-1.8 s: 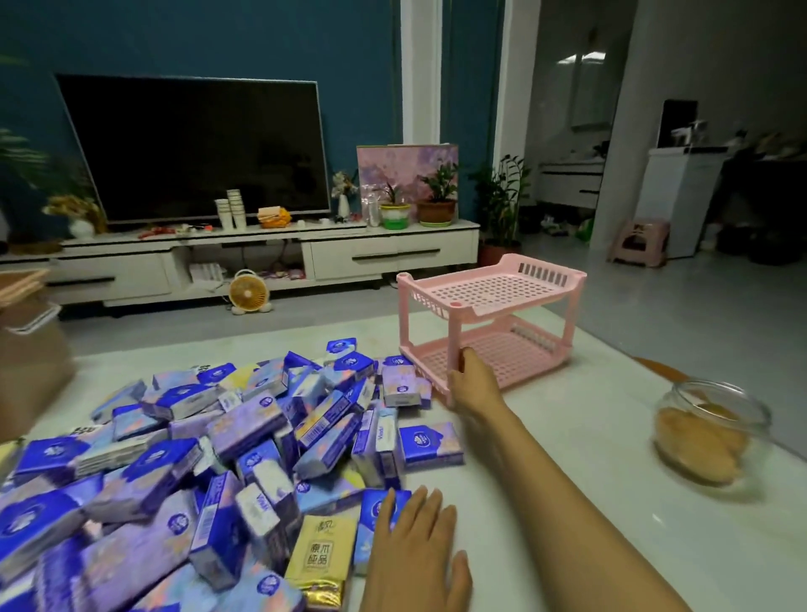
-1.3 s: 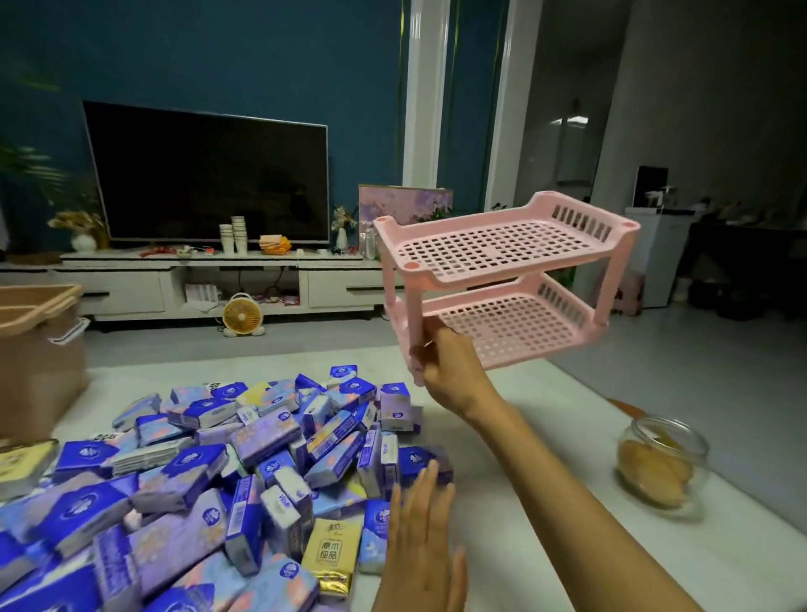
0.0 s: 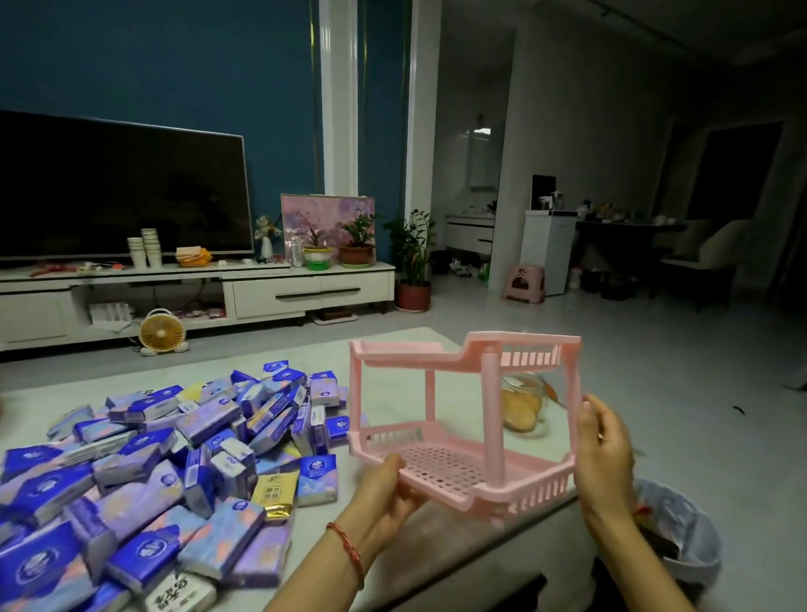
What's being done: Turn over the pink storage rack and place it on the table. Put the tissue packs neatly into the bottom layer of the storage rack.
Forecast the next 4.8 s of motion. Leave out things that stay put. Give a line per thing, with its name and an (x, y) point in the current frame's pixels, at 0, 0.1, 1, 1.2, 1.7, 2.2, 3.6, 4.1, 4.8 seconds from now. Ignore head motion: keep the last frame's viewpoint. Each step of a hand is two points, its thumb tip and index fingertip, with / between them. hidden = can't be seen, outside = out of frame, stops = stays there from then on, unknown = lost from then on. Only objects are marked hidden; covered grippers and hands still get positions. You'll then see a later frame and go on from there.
pink two-tier storage rack: (464, 423) (459, 435) (447, 432) (440, 428) stops
light blue floral tissue pack: (223, 536) (223, 536) (223, 536) (223, 536) (239, 527) (323, 535) (376, 445) (367, 448) (367, 448)
lavender tissue pack: (261, 554) (261, 554) (261, 554) (260, 556) (258, 561) (401, 496) (406, 447) stops
dark blue and pastel tissue pack: (154, 549) (154, 549) (154, 549) (154, 549) (154, 549) (154, 549) (154, 549) (154, 549) (193, 537)
left hand: (409, 465)/(418, 454) (419, 479)/(421, 460) (375, 524)/(389, 535) (275, 544)/(292, 534) (226, 569)/(230, 495) (319, 580)/(321, 528) (384, 478)/(376, 449) (277, 560)/(286, 537) (180, 544)/(181, 498)
right hand: (586, 398)/(569, 397) (586, 411)/(561, 406) (517, 442)/(532, 431) (478, 480)/(479, 459) (244, 577)/(253, 524) (393, 523)/(408, 485) (422, 465)/(415, 444) (318, 492)/(312, 494) (230, 484)/(234, 462)

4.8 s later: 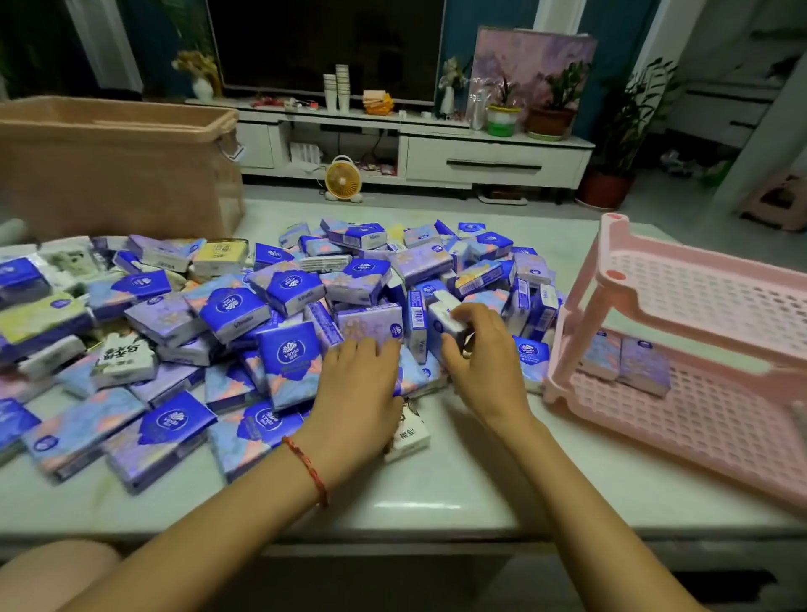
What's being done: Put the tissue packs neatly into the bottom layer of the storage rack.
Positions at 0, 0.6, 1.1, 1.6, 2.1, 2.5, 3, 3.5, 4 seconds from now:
pale blue patterned tissue pack: (454, 309) (638, 429) (708, 380) stops
dark blue and pastel tissue pack: (403, 372) (577, 486) (669, 391) (717, 385) (751, 394) (752, 395) (748, 385) (755, 392) (765, 403)
left hand: (400, 376)/(402, 332) (561, 512)/(606, 437) (647, 387)/(682, 337) (691, 383)/(699, 365) (720, 423)/(692, 385) (706, 411)/(663, 384) (624, 404)/(599, 410) (657, 387)/(631, 380) (438, 324)/(438, 299)
right hand: (445, 335)/(451, 314) (666, 450)/(654, 420) (701, 379)/(731, 388) (715, 363)/(691, 362) (785, 388)/(801, 400) (752, 406)/(785, 394) (710, 400)/(715, 380) (726, 395)/(725, 373) (491, 345)/(475, 327)

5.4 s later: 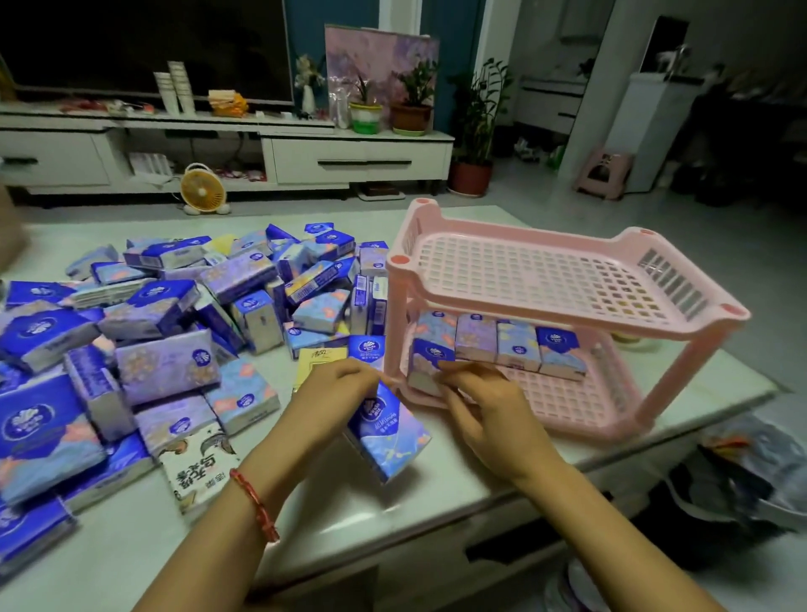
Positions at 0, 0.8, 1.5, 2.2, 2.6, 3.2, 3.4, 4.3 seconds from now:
dark blue and purple tissue pack: (429, 366) (437, 362) (444, 359) (435, 364) stops
dark blue and sky blue tissue pack: (386, 432) (500, 380) (486, 376) (479, 368) stops
lavender floral tissue pack: (168, 366) (168, 366) (168, 366) (206, 350) (251, 360) (344, 382) (465, 396) (544, 371)
light blue floral tissue pack: (241, 395) (241, 395) (241, 395) (241, 395) (222, 377) (426, 398) (546, 380) hidden
left hand: (366, 383)/(393, 390) (477, 360)/(471, 339) (496, 450)/(437, 419) (197, 366)/(180, 324) (195, 357)/(130, 328) (347, 366)/(345, 394) (468, 377)/(466, 387) (536, 358)/(529, 357)
right hand: (444, 388)/(434, 381) (514, 377)/(512, 368) (496, 364)/(515, 366) (228, 398)/(216, 342) (214, 398)/(243, 368) (435, 394)/(437, 375) (546, 379)/(567, 368) (557, 379)/(559, 358)

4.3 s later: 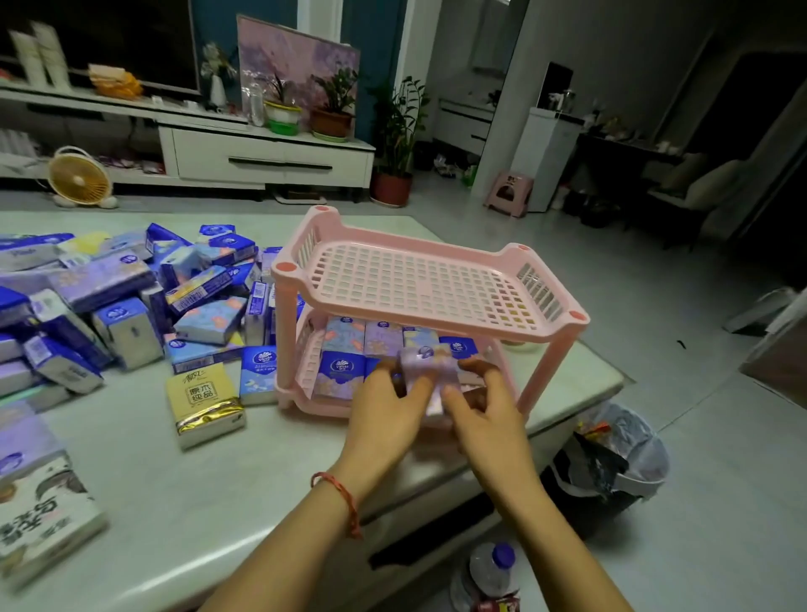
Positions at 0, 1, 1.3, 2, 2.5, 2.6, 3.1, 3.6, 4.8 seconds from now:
lavender floral tissue pack: (430, 376) (462, 371) (461, 366) (458, 378) (473, 392) stops
dark blue and purple tissue pack: outside outside outside outside outside outside outside outside (361, 328)
left hand: (426, 363)/(422, 362) (431, 430)/(423, 434) (433, 428)/(424, 427) (431, 429)/(422, 429) (443, 413)/(429, 370) (439, 417)/(431, 371) (137, 377)/(161, 352) outside (345, 339)/(346, 351)
right hand: (445, 383)/(447, 362) (442, 385)/(456, 354) (448, 372)/(468, 340) (448, 388)/(469, 371) (456, 439)/(462, 397) (457, 443)/(462, 406) (180, 379)/(177, 352) (22, 388)/(34, 338) (409, 336)/(418, 334)

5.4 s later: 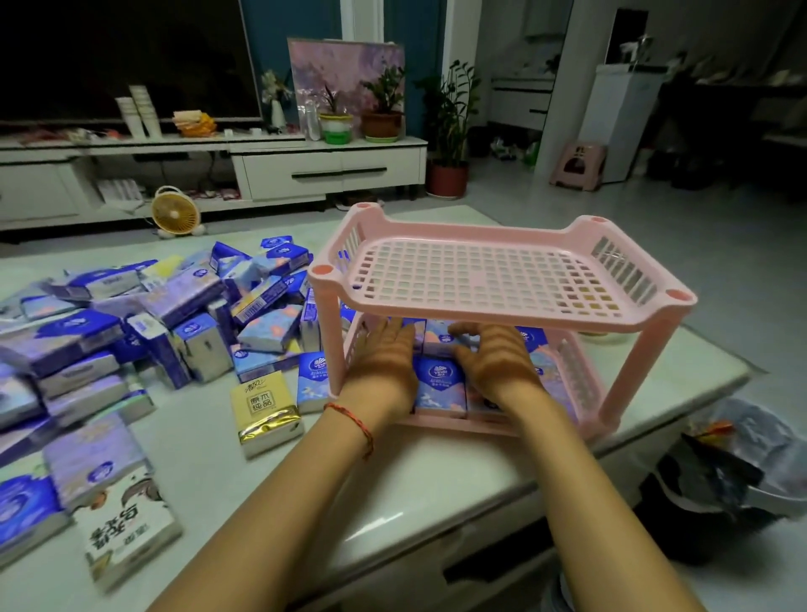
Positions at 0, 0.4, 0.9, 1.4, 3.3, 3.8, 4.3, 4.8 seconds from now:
lavender tissue pack: (93, 462) (93, 462) (98, 452) (103, 444) (494, 360) (500, 336) (485, 333) (485, 333)
dark blue and pastel tissue pack: outside outside outside outside (509, 336) (515, 335) (520, 334) hidden
left hand: (402, 348)/(406, 305) (422, 377)/(418, 337) (77, 433)/(84, 380) outside (511, 352)/(492, 318) (512, 363)/(501, 323) (418, 331)/(401, 295) (433, 347)/(426, 309)
right hand: (453, 337)/(452, 323) (458, 357)/(448, 346) (141, 427)/(132, 398) (50, 483)/(107, 435) (506, 358)/(509, 349) unknown

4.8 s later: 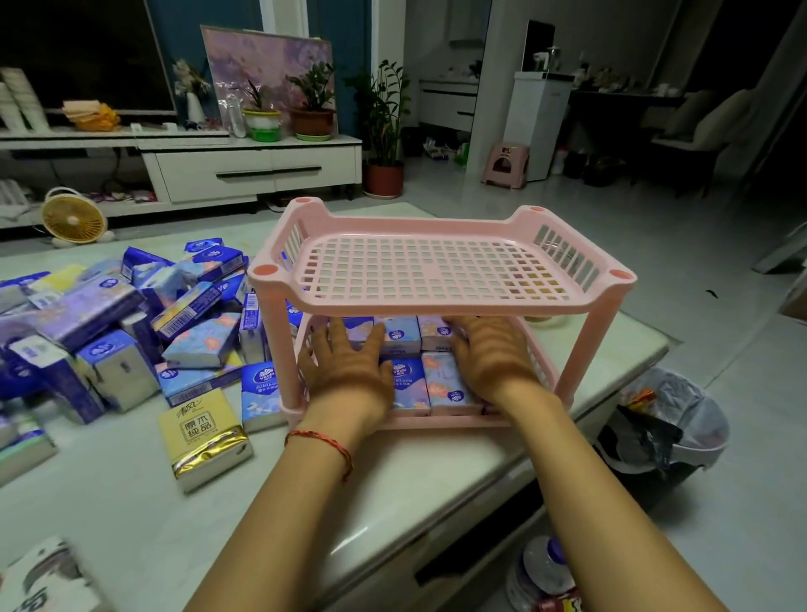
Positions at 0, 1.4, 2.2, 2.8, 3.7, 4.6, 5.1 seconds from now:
dark blue and green tissue pack: hidden outside (280, 452) (349, 373) (348, 376) (317, 408) hidden
dark blue and pastel tissue pack: hidden outside outside (263, 448) (403, 379) (376, 406) hidden
left hand: (389, 349)/(379, 310) outside (126, 449)/(94, 437) (306, 429)/(273, 397) (388, 448)/(360, 423) outside outside
right hand: (455, 331)/(445, 308) outside (295, 465)/(288, 428) (358, 367)/(385, 379) (388, 398)/(408, 363) (41, 535)/(22, 563) outside

